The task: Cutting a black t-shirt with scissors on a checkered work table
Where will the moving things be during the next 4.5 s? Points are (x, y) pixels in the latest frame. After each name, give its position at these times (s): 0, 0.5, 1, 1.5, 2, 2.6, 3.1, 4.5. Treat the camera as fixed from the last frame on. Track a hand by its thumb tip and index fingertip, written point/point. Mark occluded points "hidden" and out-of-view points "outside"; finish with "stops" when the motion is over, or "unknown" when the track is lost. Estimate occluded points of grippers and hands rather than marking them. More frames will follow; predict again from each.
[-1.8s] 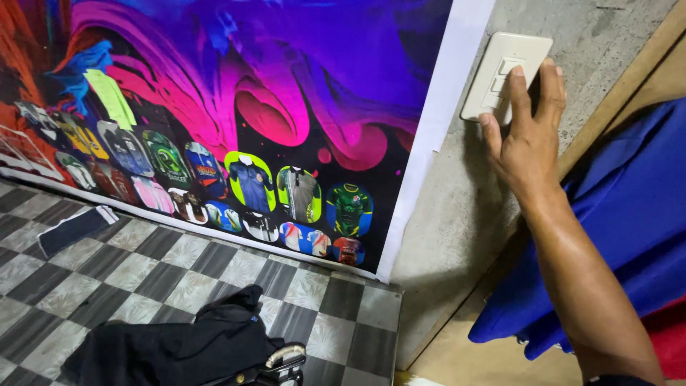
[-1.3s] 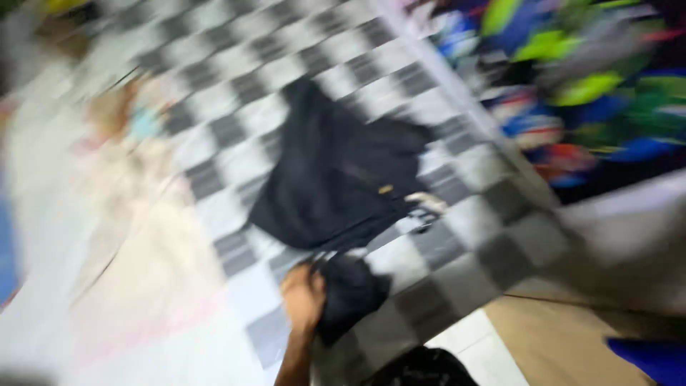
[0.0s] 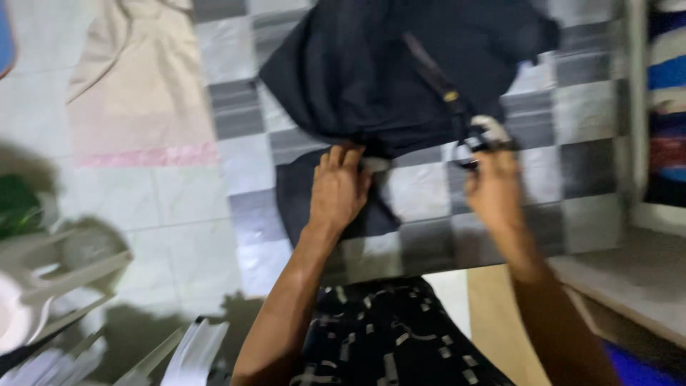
black t-shirt: (386, 70) (386, 70) (386, 70) (379, 37) (386, 51) (339, 119) (347, 157) (471, 61)
large black-handled tailor's scissors: (453, 101) (473, 90) (509, 167) (607, 164) (526, 97) (483, 133) (393, 63) hidden
left hand: (369, 173)/(362, 151) (377, 164)/(374, 137) (285, 128)/(283, 112) (483, 87)/(470, 72) (452, 171)/(459, 170) (423, 184)/(410, 163) (423, 330)/(430, 311) (291, 200)/(284, 187)
right hand: (471, 176)/(474, 156) (462, 148)/(471, 136) (489, 230)/(497, 188) (541, 223)/(570, 194) (473, 158)/(533, 123) (494, 190)/(492, 145) (413, 125)/(415, 74) (638, 138)/(663, 106)

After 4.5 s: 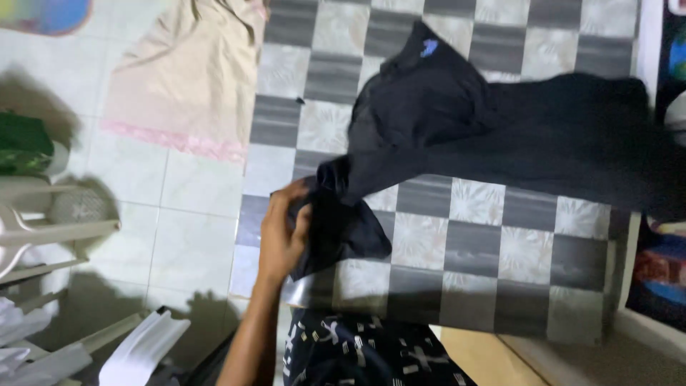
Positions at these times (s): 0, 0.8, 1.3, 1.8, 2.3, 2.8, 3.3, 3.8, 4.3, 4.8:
black t-shirt: (493, 134) (483, 137) (483, 137) (456, 146) (422, 171) stops
large black-handled tailor's scissors: hidden (493, 233) (482, 255) (440, 310) (432, 308) (436, 303) (448, 290) (452, 288) (458, 275) (458, 274)
small black cut-off sleeve: (338, 231) (332, 77) (328, 123) stops
left hand: (307, 209)/(304, 196) (321, 94)/(321, 77) (392, 236)/(388, 203) (383, 249)/(390, 218) (367, 248)/(376, 227) (374, 243)/(384, 220) stops
right hand: (629, 242)/(655, 219) (490, 273)/(504, 252) (480, 300)/(493, 273) (457, 357)/(456, 327) (448, 332)/(444, 319) (455, 338)/(449, 314) (473, 319)/(462, 307) (475, 328)/(471, 298) (492, 317)/(480, 284) (491, 314)/(477, 280)

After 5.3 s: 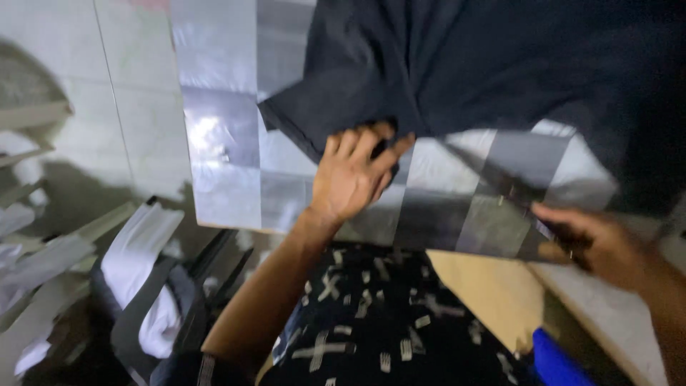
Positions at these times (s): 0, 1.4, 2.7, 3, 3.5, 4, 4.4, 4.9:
black t-shirt: (472, 64) (565, 41) (572, 66) (575, 70) (571, 77) (565, 73) (575, 71) (575, 70)
large black-handled tailor's scissors: (512, 193) (585, 215) (457, 248) (466, 254) (463, 253) (467, 251) (470, 249) (463, 247)
left hand: (390, 162)/(410, 139) (434, 149)/(417, 142) (424, 156)/(422, 161) (422, 153)/(423, 160) (423, 156)/(427, 160) (422, 157)/(425, 161) (430, 156)/(430, 163) (432, 160)/(430, 165)
right hand: (544, 251)/(534, 208) (639, 308)/(561, 237) (482, 314)/(466, 274) (494, 325)/(472, 279) (488, 322)/(470, 279) (497, 325)/(472, 278) (496, 321)/(477, 276) (477, 316)/(471, 270)

